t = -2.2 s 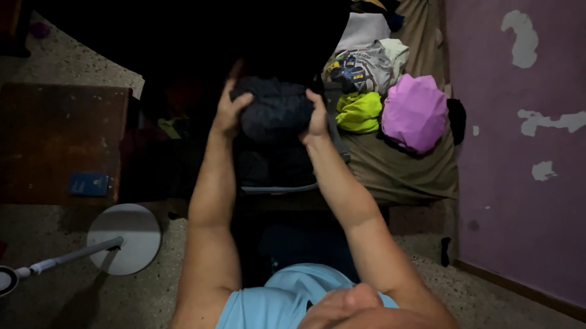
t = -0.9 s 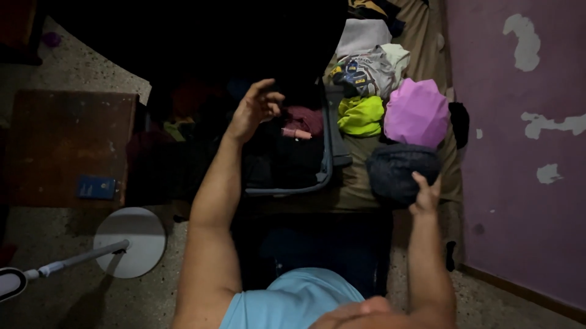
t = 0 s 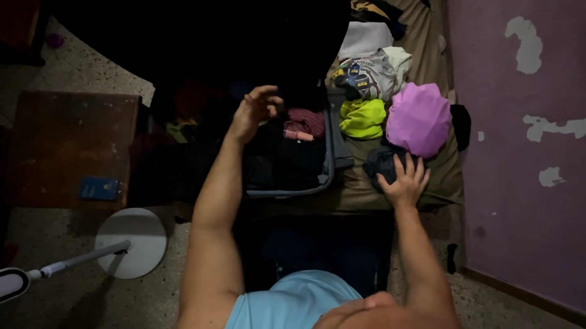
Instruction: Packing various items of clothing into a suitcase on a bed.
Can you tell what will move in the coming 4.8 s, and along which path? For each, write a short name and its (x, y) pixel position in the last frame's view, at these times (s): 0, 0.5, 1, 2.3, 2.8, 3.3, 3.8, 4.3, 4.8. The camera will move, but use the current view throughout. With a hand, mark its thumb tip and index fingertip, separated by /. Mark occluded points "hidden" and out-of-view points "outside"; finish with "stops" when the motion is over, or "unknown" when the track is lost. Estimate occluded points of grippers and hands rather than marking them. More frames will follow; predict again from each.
dark navy bundled garment: (388, 167) (393, 168) (425, 175) (420, 179) stops
light blue garment: hidden hidden hidden (258, 96) (261, 93) (261, 86) (285, 95) (263, 101) (271, 104)
left hand: (244, 98)/(273, 88) (247, 99)/(275, 90) (249, 98)/(276, 90) (248, 112)/(238, 93) (244, 105)/(245, 81) (253, 98)/(250, 101) (273, 103)/(255, 79) (257, 102)/(241, 68) (258, 108)/(258, 88)
right hand: (379, 173)/(396, 155) (383, 181)/(401, 160) (406, 190)/(417, 173) (281, 99)/(282, 89) (282, 98)/(284, 86) (303, 102)/(290, 91) (312, 102)/(293, 91) (285, 109)/(292, 83) (304, 101)/(308, 79)

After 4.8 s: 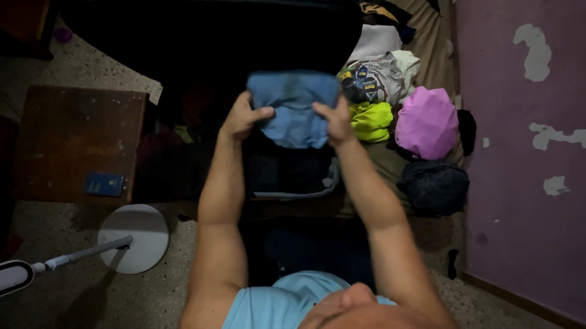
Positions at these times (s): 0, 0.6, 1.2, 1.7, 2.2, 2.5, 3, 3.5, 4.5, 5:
light blue garment: (293, 108) (379, 150) (380, 160) (381, 170) stops
small pink tube-shaped item: (307, 139) (307, 139) (307, 139) (307, 139) (301, 139) (295, 117) (286, 107) (271, 106) (231, 106) (263, 117)
beige and green baseball cap: hidden hidden hidden hidden hidden hidden hidden hidden (262, 142) (274, 154)
left hand: (272, 110)/(272, 90) (268, 94)/(277, 84) (247, 86)/(265, 84) (283, 115)/(278, 112) (291, 130)/(285, 125) (294, 137)/(296, 109) (290, 120)/(284, 96) (260, 81)/(257, 75) (250, 125)/(256, 124) (259, 129)/(263, 137)
right hand: (317, 105)/(322, 83) (375, 172)/(366, 163) (354, 175)/(354, 147) (363, 141)/(363, 131) (299, 154)/(302, 134) (294, 123)/(298, 114) (298, 116)/(300, 111) (292, 121)/(303, 102) (303, 130)/(311, 107) (285, 170)/(292, 118)

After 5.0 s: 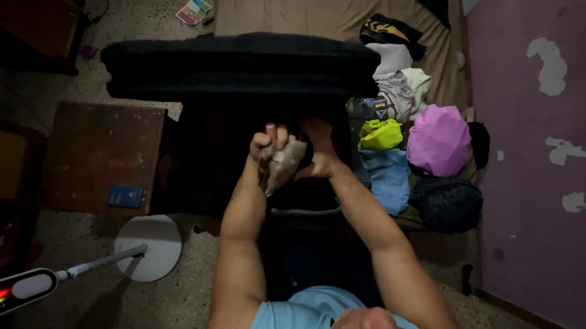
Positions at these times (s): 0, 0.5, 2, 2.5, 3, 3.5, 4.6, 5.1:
beige and green baseball cap: (282, 162) hidden (326, 138) (316, 138) (204, 154) (85, 161) (128, 165) (128, 165)
left hand: (268, 137)/(271, 145) (286, 138)/(290, 143) (331, 177)/(335, 175) (313, 231)/(306, 225) (195, 200)/(187, 184) (107, 195)/(100, 194) (139, 201)/(129, 205) (148, 197)/(140, 200)
right hand: (294, 176)/(300, 125) (313, 162)/(314, 129) (370, 155)/(368, 136) (347, 157)/(346, 134) (248, 164)/(237, 146) (221, 209)/(205, 180) (238, 209)/(223, 185) (237, 208)/(222, 185)

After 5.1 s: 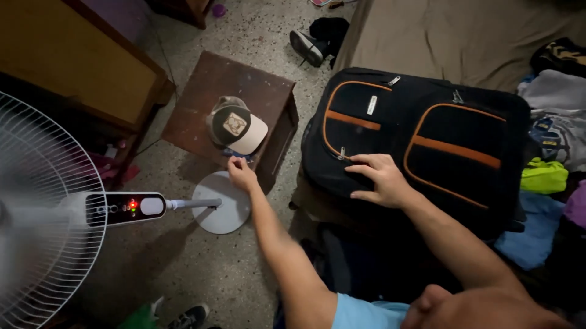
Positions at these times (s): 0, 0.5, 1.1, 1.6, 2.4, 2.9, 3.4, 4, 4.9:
black suitcase with orange trim: (412, 146) (412, 146) (420, 141) (491, 144) (475, 102) (555, 80) stops
maroon garment: hidden hidden hidden hidden (479, 153) (479, 153) (466, 151) (505, 127) (472, 96)
left hand: (243, 157)/(236, 157) (246, 153)/(230, 154) (305, 173)/(300, 164) (360, 175)/(354, 164) (367, 170)/(363, 160) (363, 170)/(359, 160) (382, 167)/(377, 155) (440, 124)/(441, 106) (467, 112)/(450, 64)
right hand: (354, 196)/(349, 169) (358, 205)/(352, 169) (397, 215)/(368, 186) (513, 104)/(506, 82) (479, 114)/(492, 78) (484, 132)/(490, 115) (457, 167)/(475, 140) (504, 142)/(510, 124) (465, 126)/(488, 101)

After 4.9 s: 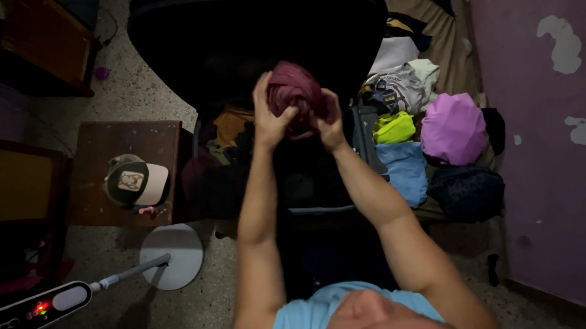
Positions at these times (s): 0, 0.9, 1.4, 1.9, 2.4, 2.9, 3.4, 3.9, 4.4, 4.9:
maroon garment: (295, 96) (261, 109) (290, 108) (286, 106) (306, 122) (291, 122) (303, 125) (301, 137) (271, 137) (280, 130)
left hand: (295, 112)/(266, 76) (268, 116)/(253, 98) (280, 125)/(260, 91) (284, 125)/(280, 116) (290, 132)/(283, 111) (238, 121)/(251, 112) (246, 120)/(251, 103) (279, 127)/(279, 117) (240, 124)/(242, 110) (248, 111)/(236, 108)
right hand: (309, 120)/(317, 92) (295, 132)/(314, 94) (301, 114)/(313, 99) (296, 130)/(304, 107) (327, 111)/(328, 95) (340, 108)/(332, 90) (350, 108)/(325, 99) (342, 111)/(321, 115) (286, 132)/(301, 95) (305, 112)/(316, 102)

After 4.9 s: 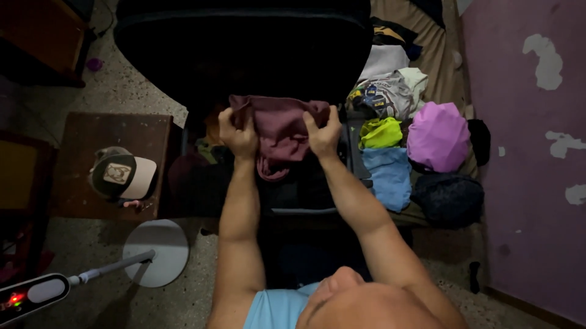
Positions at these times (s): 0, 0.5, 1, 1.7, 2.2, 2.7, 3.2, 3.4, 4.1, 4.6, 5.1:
maroon garment: (279, 131) (289, 156) (295, 149) (290, 155) (325, 156) (317, 128) (290, 164) (288, 152) (313, 124) (309, 146) (297, 102)
left hand: (248, 110)/(236, 107) (263, 149)/(273, 140) (296, 149)/(286, 141) (237, 88)/(208, 58) (292, 220)/(303, 148) (306, 181)/(295, 143) (291, 172)/(267, 113) (290, 154)/(260, 91) (267, 145)/(243, 122) (277, 176)/(281, 105) (296, 123)/(247, 84)
right hand: (305, 114)/(317, 104) (317, 137)/(307, 131) (294, 141)/(300, 133) (333, 162)/(313, 125) (391, 158)/(331, 144) (378, 91)/(325, 80) (315, 164)/(297, 146) (304, 143)/(302, 117) (349, 108)/(341, 89) (334, 126)/(324, 110) (346, 127)/(332, 93)

